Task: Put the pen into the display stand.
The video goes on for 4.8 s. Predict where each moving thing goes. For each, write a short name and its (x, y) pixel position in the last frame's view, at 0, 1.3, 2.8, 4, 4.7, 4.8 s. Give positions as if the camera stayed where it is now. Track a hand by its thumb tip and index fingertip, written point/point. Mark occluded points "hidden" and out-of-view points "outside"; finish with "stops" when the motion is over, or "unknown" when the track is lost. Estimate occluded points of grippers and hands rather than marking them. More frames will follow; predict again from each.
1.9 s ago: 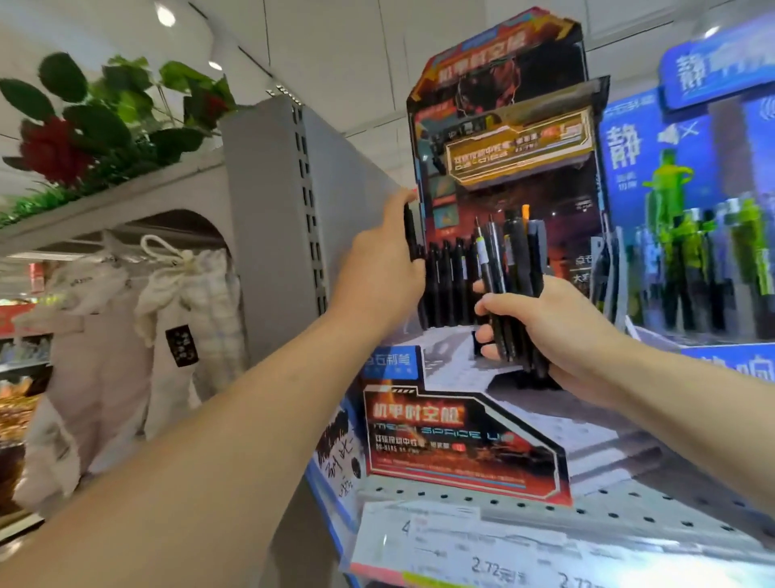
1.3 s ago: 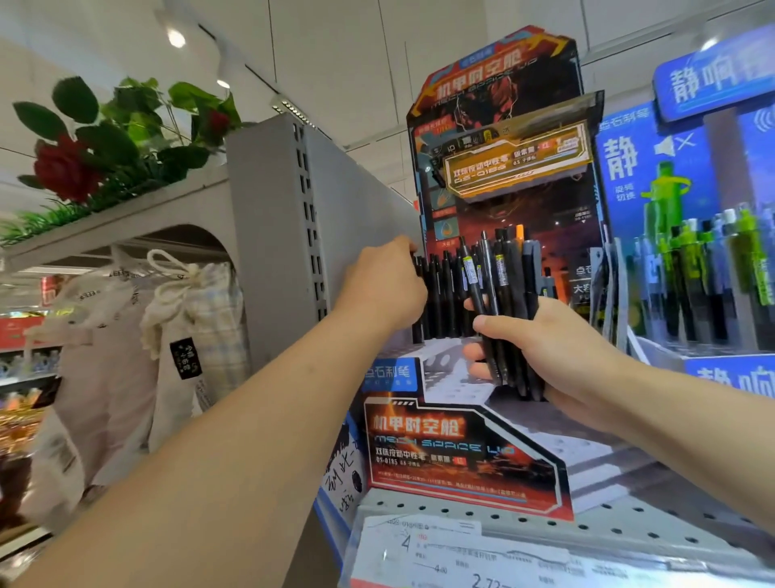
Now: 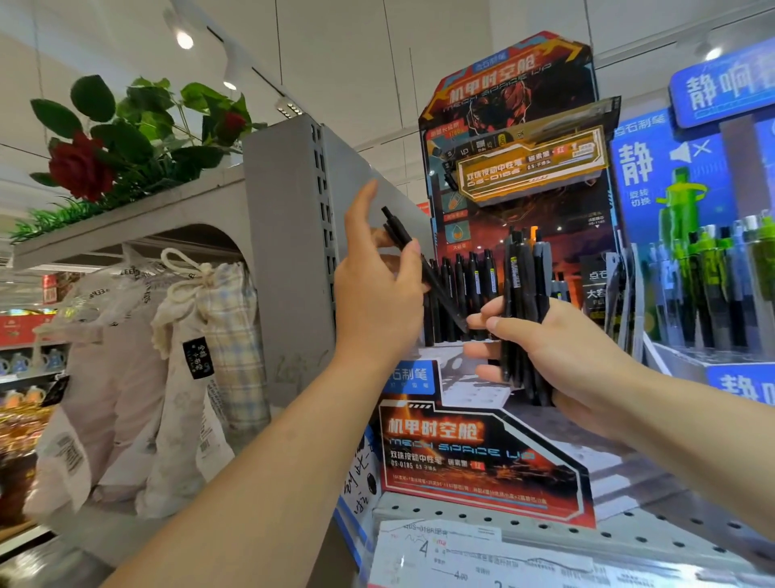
black retractable pen: (427, 272) (427, 301) hidden hidden hidden hidden
black retractable pen: hidden (487, 304) (435, 286) (435, 295) hidden hidden
black retractable pen: hidden hidden hidden hidden (483, 320) (459, 291)
left hand: (413, 237)/(377, 178) (432, 268)/(441, 236) (419, 243)/(415, 212) (441, 282)/(449, 242) (465, 270)/(467, 270) (436, 253)/(439, 244)
right hand: (487, 318)/(477, 313) (480, 327)/(479, 316) (496, 313)/(497, 315) (486, 314)/(475, 309) (477, 319)/(466, 311) (484, 316)/(469, 304)

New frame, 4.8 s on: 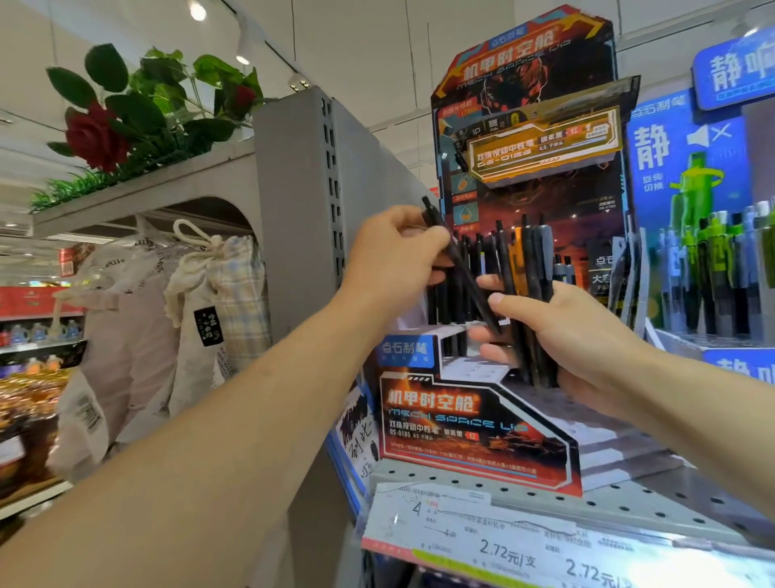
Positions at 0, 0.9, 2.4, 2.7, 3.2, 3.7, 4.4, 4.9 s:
bunch of black pens: (527, 303) (530, 300) (526, 294) (527, 294) (549, 284) (529, 283) (509, 292) (586, 257)
black retractable pen: (464, 269) (423, 260) hidden hidden hidden hidden hidden hidden
black retractable pen: hidden hidden (498, 287) (495, 287) (417, 248) (432, 271) hidden hidden
orange pen: (521, 285) hidden (515, 292) (513, 297) (532, 283) (523, 296) (494, 305) (522, 313)
left hand: (442, 231)/(446, 222) (417, 233)/(422, 195) (484, 259)/(489, 231) (496, 265)/(487, 214) (400, 215)/(395, 165) (435, 253)/(439, 213) (464, 238)/(466, 234) (514, 250)/(519, 224)
right hand: (488, 295)/(473, 283) (496, 295)/(481, 282) (484, 302)/(466, 301) (481, 299)/(459, 302) (516, 268)/(525, 263) (502, 285)/(497, 264) (478, 276)/(463, 284) (554, 245)/(530, 238)

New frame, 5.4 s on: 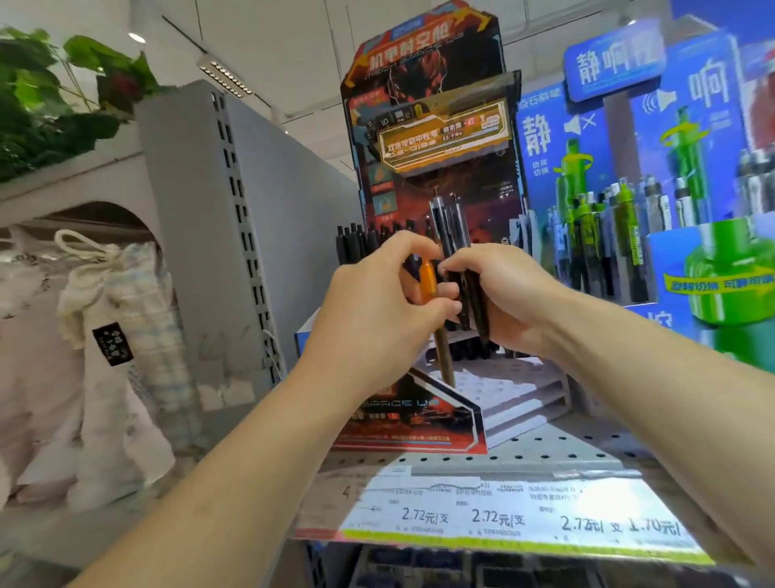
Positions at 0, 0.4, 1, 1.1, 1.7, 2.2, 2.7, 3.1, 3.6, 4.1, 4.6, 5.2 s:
bunch of black pens: (461, 269) (457, 276) (451, 278) (456, 285) (518, 222) (513, 227) hidden hidden hidden hidden hidden hidden
black pen with gray clip: (448, 261) (440, 265) (420, 257) (425, 264) (405, 255) (395, 254) (431, 276) (412, 253) hidden hidden hidden hidden
black retractable pen: hidden hidden hidden hidden hidden hidden (465, 245) (459, 258) (449, 266) (443, 285) (437, 278) (391, 221)
left hand: (460, 298)/(450, 250) (458, 298)/(439, 206) (385, 225)/(391, 194) (395, 238)/(402, 204) (400, 230)/(389, 200) (393, 233)/(394, 202) (431, 277)/(431, 238) (411, 249)/(412, 202) (366, 301)/(386, 291) (357, 302)/(378, 303) (364, 307)/(378, 305) (372, 357)/(378, 321)
right hand: (440, 264)/(427, 262) (421, 275)/(403, 274) (419, 267)/(391, 282) (419, 270)/(404, 278) (499, 186)/(485, 182) (503, 200)/(484, 183) (445, 219)/(458, 186) (449, 250)/(452, 172) (441, 265)/(434, 195) (438, 290)/(431, 219) (433, 289)/(422, 221) (380, 206)/(379, 135)

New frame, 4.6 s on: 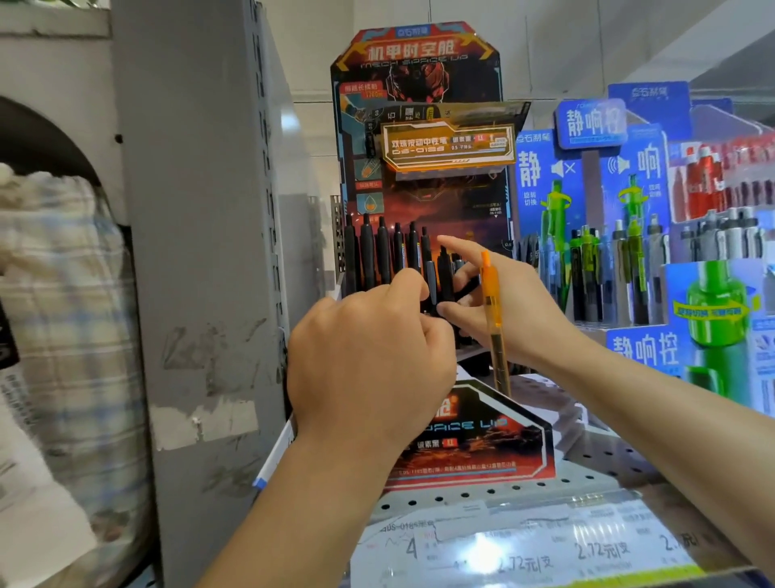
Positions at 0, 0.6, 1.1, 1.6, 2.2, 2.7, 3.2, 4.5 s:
black retractable pen: (447, 291) (422, 221) (387, 230) (388, 260) (387, 270) (389, 267) (390, 270) hidden
left hand: (416, 311)/(422, 312) (438, 371)/(426, 330) (436, 437)/(424, 363) (430, 435)/(409, 346) (434, 433)/(403, 333) (430, 386)/(326, 300) (428, 391)/(325, 303) outside
right hand: (441, 303)/(438, 230) (413, 203)/(426, 125) (380, 217)/(379, 146) (382, 255)/(371, 225) (382, 256)/(392, 256) (390, 257)/(391, 261) (394, 252)/(379, 222) outside

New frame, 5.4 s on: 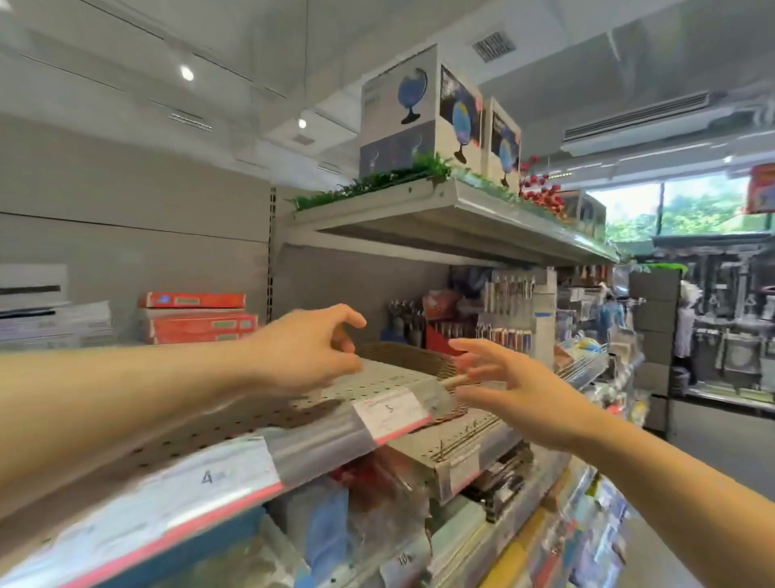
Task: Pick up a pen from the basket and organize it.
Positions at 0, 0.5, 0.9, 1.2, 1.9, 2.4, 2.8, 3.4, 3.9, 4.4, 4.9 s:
black retractable pen: hidden hidden hidden (376, 374) (388, 344) (400, 346) (402, 362) (403, 363) (403, 355) (406, 359) (408, 361)
black retractable pen: hidden hidden hidden hidden hidden (392, 384) (388, 387) (396, 357) (398, 354) (401, 357) hidden
dark pen with barcode label: hidden hidden hidden hidden hidden hidden hidden hidden (388, 387) (391, 385) (398, 361)
left hand: (364, 356)/(370, 320) (410, 345)/(405, 319) (393, 360)/(381, 355) (360, 378)/(352, 377) (389, 343)/(386, 343) (377, 382)/(372, 382) (371, 385)/(360, 387) (391, 355)/(391, 343) (372, 384)/(364, 385) (376, 382)/(368, 383) (391, 354)/(389, 348)
right hand: (449, 388)/(441, 335) (454, 353)/(445, 336) (425, 352)/(403, 335) (391, 359)/(371, 342) (387, 356)/(396, 357) (390, 345)/(392, 348) (387, 352)/(388, 353) (389, 361)/(390, 355) (388, 350)/(389, 349) (391, 361)/(392, 356) (392, 367)/(395, 356)

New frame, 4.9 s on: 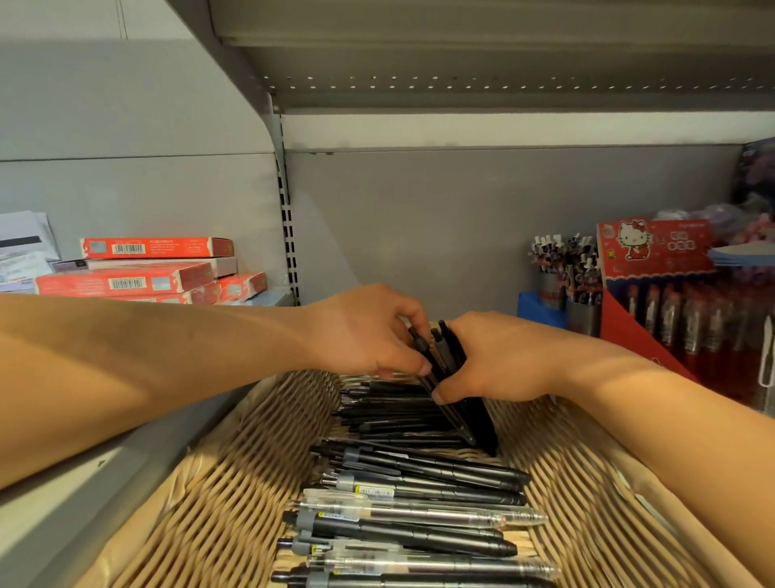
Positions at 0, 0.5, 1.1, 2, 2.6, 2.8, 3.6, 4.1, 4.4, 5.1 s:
bunch of black and clear pens: hidden (462, 384) (458, 381) (456, 378) (454, 367) (455, 371) (456, 360) (453, 372) (459, 367) (451, 398)
black pen with barcode label: hidden hidden hidden (426, 448) (426, 448) (431, 449) (425, 441) (431, 378) (452, 380) hidden
left hand: (428, 366)/(428, 349) (383, 326)/(411, 327) (365, 428)/(372, 431) (432, 375)/(409, 372) (395, 406)/(409, 396) (378, 431)/(405, 419) (354, 437)/(363, 430) (406, 371)/(403, 374) (423, 360)/(432, 329) (378, 430)/(370, 436)
right hand: (423, 397)/(434, 374) (434, 392)/(442, 385) (431, 412)/(421, 380) (421, 397)/(417, 371) (428, 380)/(436, 372) (431, 387)/(435, 376) (420, 371)/(422, 361) (417, 393)/(427, 375) (420, 387)/(416, 371) (428, 426)/(424, 401)

